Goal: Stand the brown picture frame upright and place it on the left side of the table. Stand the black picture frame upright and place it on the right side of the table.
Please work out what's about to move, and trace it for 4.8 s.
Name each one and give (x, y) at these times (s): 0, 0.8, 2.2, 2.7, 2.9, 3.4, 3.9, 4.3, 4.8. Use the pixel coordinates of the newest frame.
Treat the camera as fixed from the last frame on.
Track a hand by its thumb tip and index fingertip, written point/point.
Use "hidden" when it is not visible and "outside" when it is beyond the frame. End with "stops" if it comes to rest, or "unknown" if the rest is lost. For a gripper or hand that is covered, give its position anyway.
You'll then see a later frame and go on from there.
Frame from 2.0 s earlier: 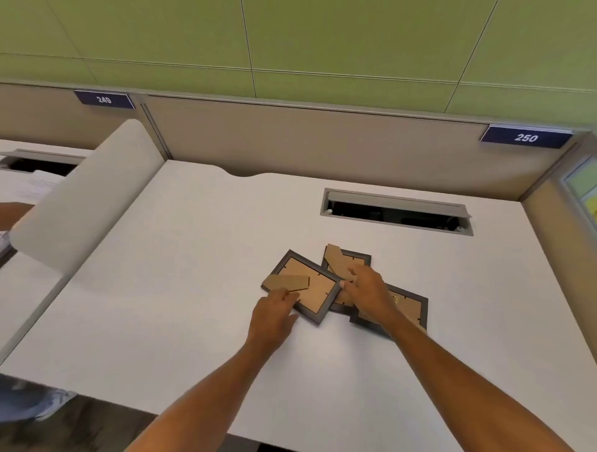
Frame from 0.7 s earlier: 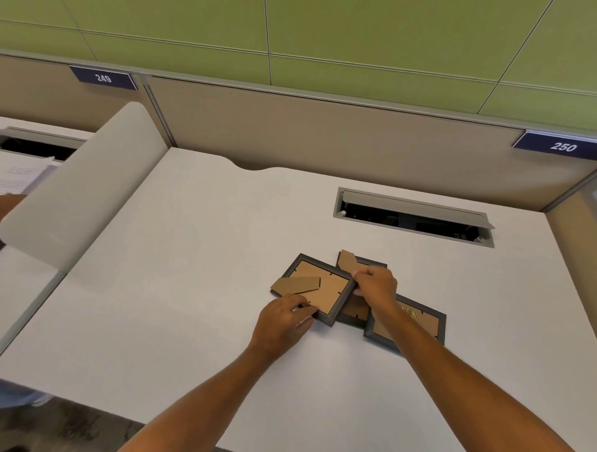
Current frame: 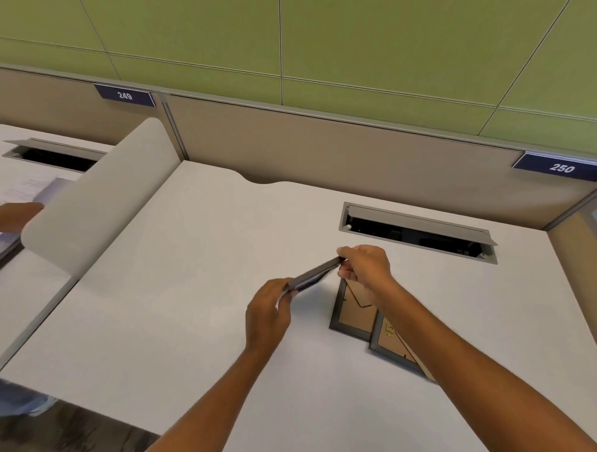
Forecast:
brown picture frame with donut picture: (314, 275) (297, 289) (287, 258) stops
black picture frame with flower picture: (396, 343) (396, 343) (396, 343) (396, 343) (396, 343) (396, 343) (410, 341) (414, 340) (427, 331)
left hand: (286, 293)/(289, 282) (266, 265)/(277, 270) (261, 240)/(271, 243) (253, 240)/(265, 241) (240, 248)/(243, 250) (322, 316)/(321, 314) (364, 346)/(368, 346) (380, 338)/(380, 338) (410, 329)/(409, 331)
right hand: (342, 251)/(343, 259) (329, 253)/(318, 280) (306, 248)/(292, 249) (318, 239)/(307, 249) (335, 242)/(326, 250) (419, 290)/(410, 292) (431, 337)/(432, 330) (435, 340)/(435, 332) (435, 355)/(440, 336)

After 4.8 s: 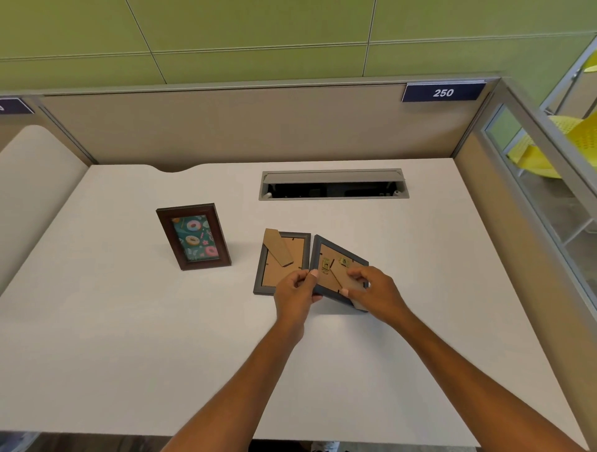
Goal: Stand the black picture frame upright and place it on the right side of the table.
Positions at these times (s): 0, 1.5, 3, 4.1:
black picture frame with flower picture: (340, 272) (312, 240) (354, 240) (358, 226)
left hand: (313, 273)/(315, 276) (274, 218)/(280, 227) (325, 237)/(337, 243) (331, 234)/(338, 238)
right hand: (344, 291)/(350, 273) (322, 252)/(323, 234) (391, 203)/(364, 213) (391, 196)/(371, 200)

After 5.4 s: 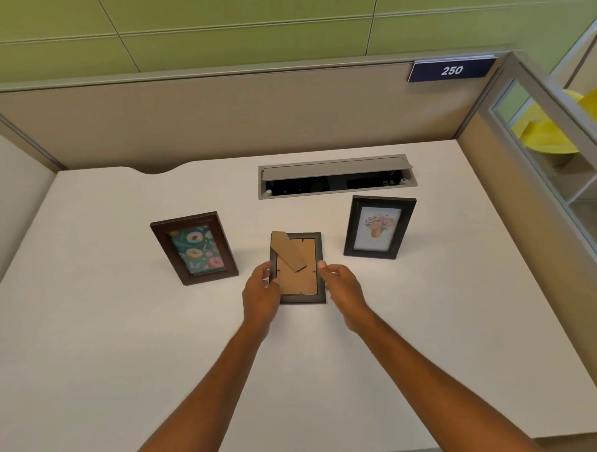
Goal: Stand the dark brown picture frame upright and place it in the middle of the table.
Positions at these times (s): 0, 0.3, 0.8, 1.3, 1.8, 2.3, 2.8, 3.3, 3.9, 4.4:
dark brown picture frame with birthday picture: (298, 267) (297, 268) (297, 260) (304, 249) (310, 250) (306, 255) (300, 252) (298, 245) stops
left hand: (273, 280)/(270, 263) (273, 283)/(264, 268) (274, 275)/(264, 257) (271, 269)/(276, 251) (278, 259)/(281, 243) (270, 244)/(276, 233) (267, 239)/(271, 230) (267, 232)/(271, 224) (267, 236)/(270, 227) (258, 259)/(256, 253)
right hand: (321, 261)/(324, 269) (322, 262)/(325, 269) (323, 274)/(328, 261) (331, 257)/(335, 246) (344, 236)/(346, 237) (342, 220)/(321, 246) (337, 219)/(313, 236) (333, 216)/(313, 228) (332, 214)/(311, 224) (334, 241)/(325, 248)

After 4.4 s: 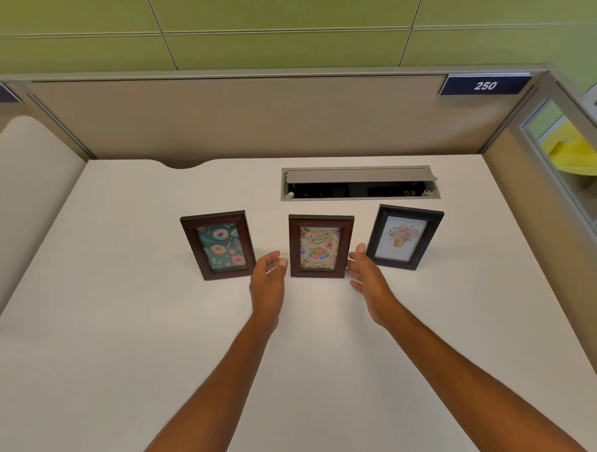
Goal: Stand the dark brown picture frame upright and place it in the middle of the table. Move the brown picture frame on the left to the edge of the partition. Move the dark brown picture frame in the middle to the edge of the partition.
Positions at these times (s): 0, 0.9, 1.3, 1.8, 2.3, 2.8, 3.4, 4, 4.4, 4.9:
brown picture frame with donut picture: (220, 246) (220, 246) (221, 246) (217, 242) (151, 207) (89, 165) (85, 159) stops
left hand: (282, 261)/(279, 254) (186, 276)/(191, 277) (168, 226)/(197, 233) (168, 216)/(196, 228) (92, 184)/(122, 193) (27, 146)/(61, 151) (31, 145)/(62, 147) (43, 179)/(60, 188) (106, 233)/(117, 235) (179, 206)/(194, 210)
right hand: (358, 248)/(347, 254) (252, 247)/(252, 253) (242, 210)/(235, 222) (239, 205)/(225, 219) (160, 161)/(146, 181) (93, 123)/(91, 147) (91, 122)/(91, 145) (120, 139)/(126, 155) (161, 188)/(161, 204) (213, 171)/(204, 188)

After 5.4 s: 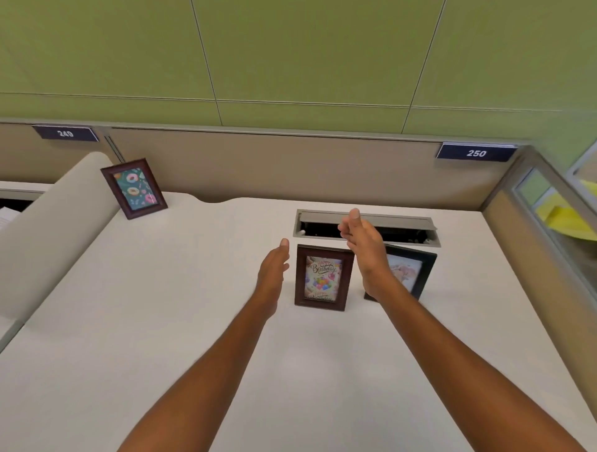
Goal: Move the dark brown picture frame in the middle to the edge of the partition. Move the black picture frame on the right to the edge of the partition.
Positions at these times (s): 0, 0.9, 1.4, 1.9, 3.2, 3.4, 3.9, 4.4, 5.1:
dark brown picture frame with birthday picture: (323, 278) (323, 279) (307, 255) (276, 207) (268, 196) stops
left hand: (287, 241)/(290, 247) (299, 247)/(315, 259) (280, 225)/(300, 236) (250, 176)/(266, 188) (224, 182)/(237, 194) (224, 190)/(240, 201) (304, 219)/(316, 239) (375, 239)/(379, 255) (388, 246)/(393, 257)
right hand: (352, 213)/(339, 224) (353, 252)/(338, 262) (335, 227)/(319, 239) (296, 175)/(285, 190) (289, 168)/(292, 178) (295, 168)/(302, 177) (354, 177)/(346, 187) (437, 223)/(422, 237) (437, 248)/(416, 256)

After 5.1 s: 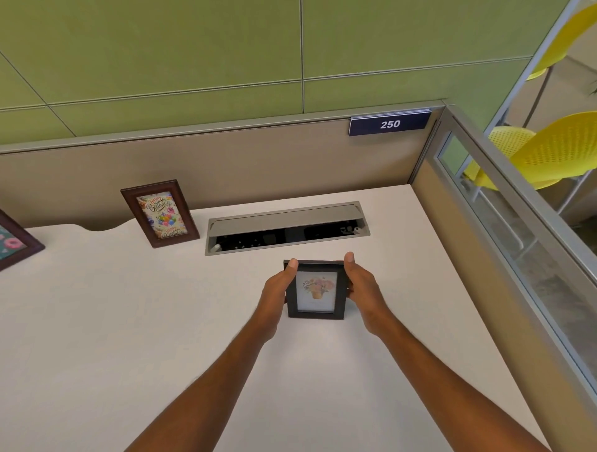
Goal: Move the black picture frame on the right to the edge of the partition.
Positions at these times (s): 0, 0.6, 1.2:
black picture frame with flower picture: (316, 290) (366, 243) (408, 188)
left hand: (293, 262)/(305, 270) (342, 210)/(359, 223) (386, 157)/(393, 174)
right hand: (347, 256)/(330, 265) (402, 209)/(380, 221) (438, 154)/(416, 169)

